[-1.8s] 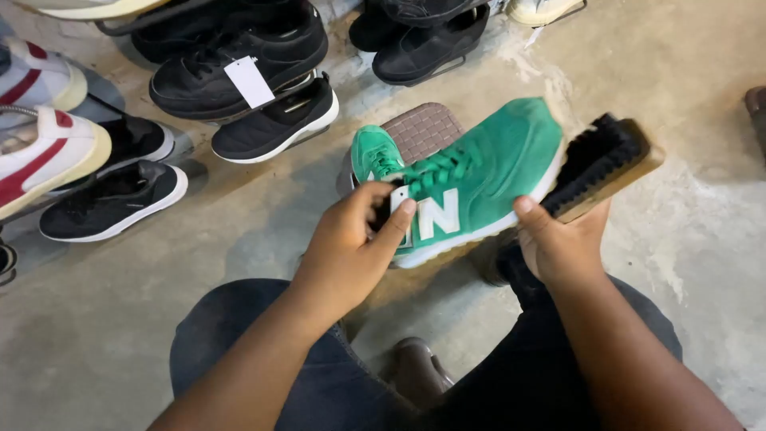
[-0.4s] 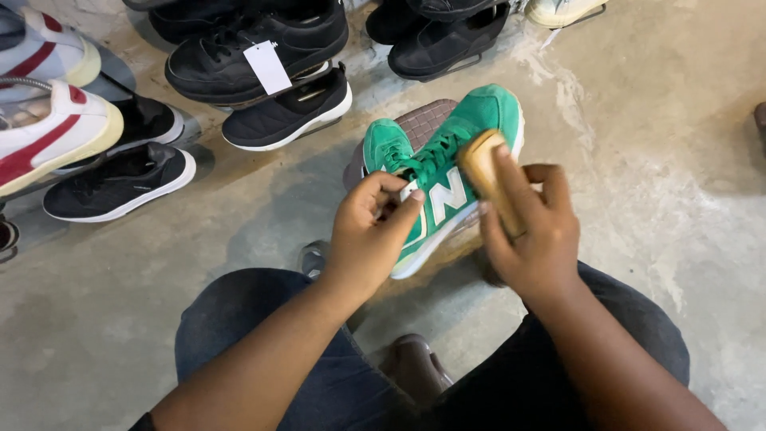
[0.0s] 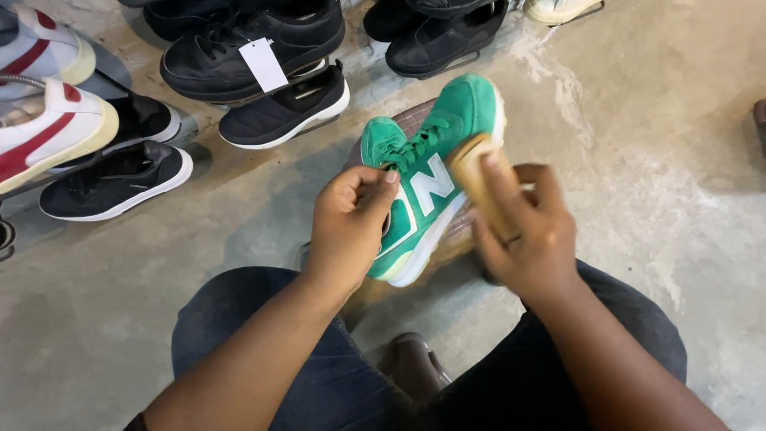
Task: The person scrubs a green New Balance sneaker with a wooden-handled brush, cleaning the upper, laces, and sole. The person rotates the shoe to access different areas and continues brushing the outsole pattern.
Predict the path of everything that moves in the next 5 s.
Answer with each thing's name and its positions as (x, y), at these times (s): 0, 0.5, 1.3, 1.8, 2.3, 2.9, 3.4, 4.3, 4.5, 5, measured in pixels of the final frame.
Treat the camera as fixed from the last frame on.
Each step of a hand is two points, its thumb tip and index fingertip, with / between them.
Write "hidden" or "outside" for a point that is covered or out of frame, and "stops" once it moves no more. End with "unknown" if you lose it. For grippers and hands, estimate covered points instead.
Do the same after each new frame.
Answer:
green New Balance sneaker: (433, 177) (419, 163) (430, 163) (441, 155) (439, 164) (438, 172) (433, 182) (396, 152) (402, 156) (411, 164)
wooden brush with black bristles: (485, 186) (441, 238) (478, 201) (454, 222) (520, 172) (498, 187) (538, 170) (451, 225) (435, 266) (470, 211)
left hand: (394, 177)/(398, 188) (374, 160)/(379, 177) (411, 180)/(411, 159) (395, 183)/(399, 172) (404, 190)/(411, 181) (403, 184)/(408, 177) (379, 178)/(393, 176) (361, 146)/(374, 143) (362, 149)/(376, 148) (360, 154)/(373, 156)
right hand: (478, 211)/(487, 160) (439, 263)/(429, 226) (472, 220)/(472, 180) (451, 240)/(441, 218) (504, 190)/(529, 139) (488, 212)/(494, 164) (517, 191)/(557, 133) (450, 248)/(447, 222) (439, 279)/(413, 267) (468, 235)/(470, 211)

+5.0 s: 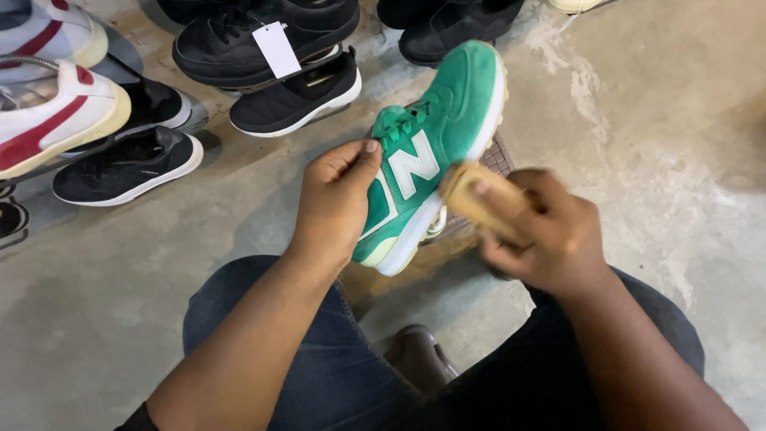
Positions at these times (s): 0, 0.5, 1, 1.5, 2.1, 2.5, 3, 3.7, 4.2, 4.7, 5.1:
green New Balance sneaker: (427, 153) (427, 157) (436, 166) (435, 170) (454, 168) (457, 163) (449, 153) (440, 149) (444, 142) (437, 157) (428, 162)
wooden brush with black bristles: (487, 204) (473, 220) (551, 168) (507, 199) (506, 188) (463, 219) (488, 193) (457, 232) (480, 203) (490, 204) (511, 190)
left hand: (377, 142)/(388, 145) (369, 147)/(390, 157) (393, 146)/(387, 184) (400, 156)/(393, 189) (424, 172)/(409, 209) (420, 163)/(437, 167) (401, 151)/(423, 154) (384, 156)/(392, 150) (421, 160)/(399, 157) (422, 175)/(398, 170) (423, 182)/(403, 176)
right hand: (484, 228)/(487, 203) (474, 237)/(464, 214) (537, 187)/(566, 140) (497, 223)/(503, 176) (492, 210)/(510, 159) (451, 244)/(453, 192) (479, 218)/(491, 167) (454, 259)/(452, 219) (475, 224)/(477, 184) (488, 224)/(483, 203) (498, 210)/(511, 175)

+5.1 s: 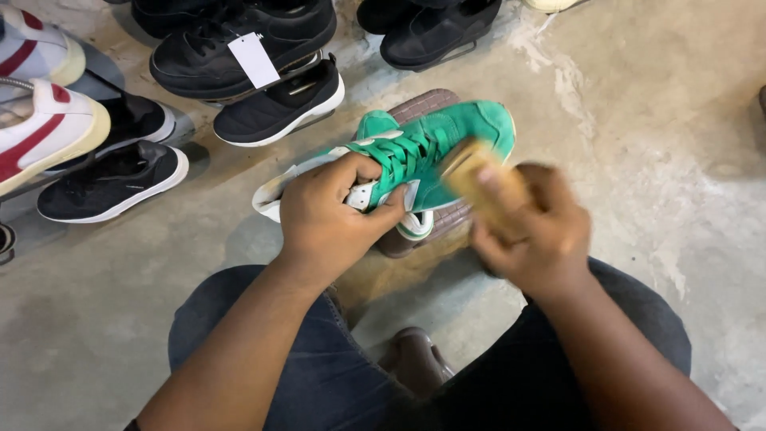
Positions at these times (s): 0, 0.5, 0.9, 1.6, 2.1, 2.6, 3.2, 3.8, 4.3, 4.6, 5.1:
green New Balance sneaker: (401, 165) (399, 166) (417, 174) (410, 169) (409, 166) (402, 165) (413, 172) (397, 155) (382, 133) stops
wooden brush with black bristles: (486, 189) (504, 172) (588, 131) (533, 156) (472, 214) (529, 160) (565, 137) (474, 181) (465, 212) (461, 225) (430, 246)
left hand: (397, 185)/(376, 181) (404, 185)/(375, 189) (406, 185)/(384, 180) (391, 173)/(372, 170) (388, 171)/(371, 172) (403, 180)/(384, 187) (411, 191)/(396, 182) (396, 162)/(372, 114) (405, 147)/(376, 115) (403, 146)/(380, 119) (402, 141)/(377, 115)
right hand: (476, 209)/(484, 174) (491, 195)/(508, 147) (592, 153)/(592, 110) (511, 179)/(562, 119) (462, 233)/(462, 202) (511, 178)/(544, 118) (549, 169)/(573, 109) (451, 219)/(475, 148) (457, 244)/(474, 175) (453, 246)/(448, 204) (430, 269)/(415, 233)

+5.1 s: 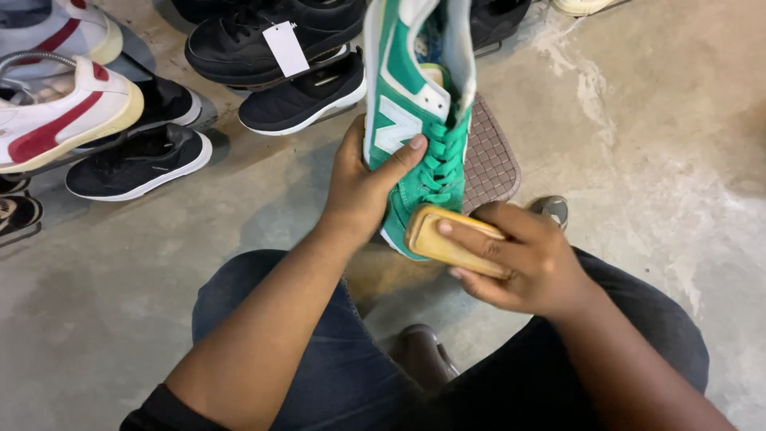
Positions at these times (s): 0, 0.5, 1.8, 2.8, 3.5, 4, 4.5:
green New Balance sneaker: (419, 126) (383, 115) (352, 114) (372, 117) (426, 129) (381, 122) (374, 127)
wooden brush with black bristles: (457, 241) (482, 202) (487, 184) (532, 158) (611, 168) (500, 177) (441, 206)
left hand: (439, 134)/(412, 108) (421, 130)/(366, 106) (371, 108)/(331, 128) (392, 131)/(342, 141) (417, 148)/(391, 131) (395, 122)/(378, 117) (385, 122)/(361, 119)
right hand: (455, 264)/(443, 226) (472, 227)/(474, 178) (477, 209)/(498, 156) (525, 184)/(581, 130) (534, 189)/(622, 154) (490, 207)/(525, 156) (441, 231)/(442, 193)

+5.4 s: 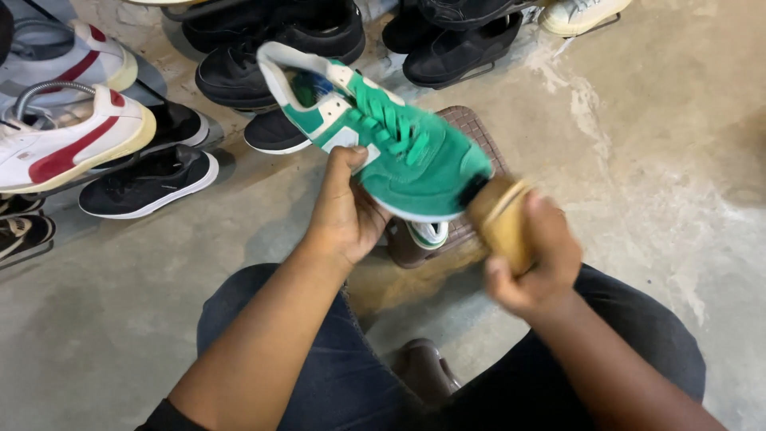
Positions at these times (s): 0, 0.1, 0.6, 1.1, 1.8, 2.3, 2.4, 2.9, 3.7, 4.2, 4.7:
green New Balance sneaker: (381, 134) (381, 138) (372, 132) (383, 137) (397, 146) (397, 147) (390, 141) (367, 127) (343, 127) (350, 127) (389, 145)
wooden brush with black bristles: (503, 221) (458, 254) (493, 227) (477, 237) (476, 229) (482, 257) (496, 223) (441, 262) (456, 221) (481, 206) (488, 232)
left hand: (361, 146)/(374, 143) (363, 148)/(377, 141) (353, 138)/(366, 125) (378, 127)/(393, 122) (376, 146)/(398, 152) (397, 145)/(404, 121) (394, 147)/(378, 108) (370, 121)/(333, 105) (378, 152)/(328, 125) (366, 142)/(311, 108) (390, 139)/(355, 101)
right hand: (491, 266)/(540, 201) (458, 287)/(465, 239) (488, 271)/(528, 205) (474, 278)/(504, 211) (487, 269)/(504, 199) (478, 299)/(499, 226) (497, 255)/(519, 185) (445, 295)/(438, 245) (454, 255)/(461, 193) (479, 237)/(485, 171) (485, 265)/(492, 204)

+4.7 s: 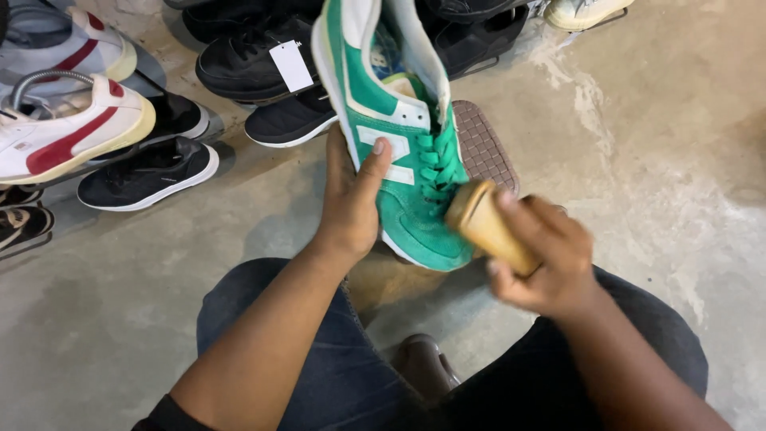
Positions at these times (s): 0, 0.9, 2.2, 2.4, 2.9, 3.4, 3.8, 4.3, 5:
green New Balance sneaker: (395, 138) (419, 147) (405, 131) (401, 131) (426, 147) (451, 180) (451, 192) (452, 192) (422, 161)
wooden brush with black bristles: (493, 227) (510, 208) (489, 208) (490, 221) (504, 197) (520, 213) (522, 203) (491, 227) (506, 216)
left hand: (397, 131)/(360, 92) (420, 149)/(398, 123) (366, 122)/(357, 103) (351, 125)/(347, 107) (386, 127)/(374, 116) (415, 150)/(428, 132) (424, 157)/(427, 144) (430, 154)/(430, 141) (420, 125)/(418, 134)
right hand: (490, 261)/(498, 199) (505, 228)/(513, 173) (488, 235)/(490, 179) (490, 247)/(483, 193) (502, 221)/(521, 160) (509, 247)/(545, 178) (516, 234)/(539, 168) (488, 259)/(490, 200) (504, 246)/(501, 176)

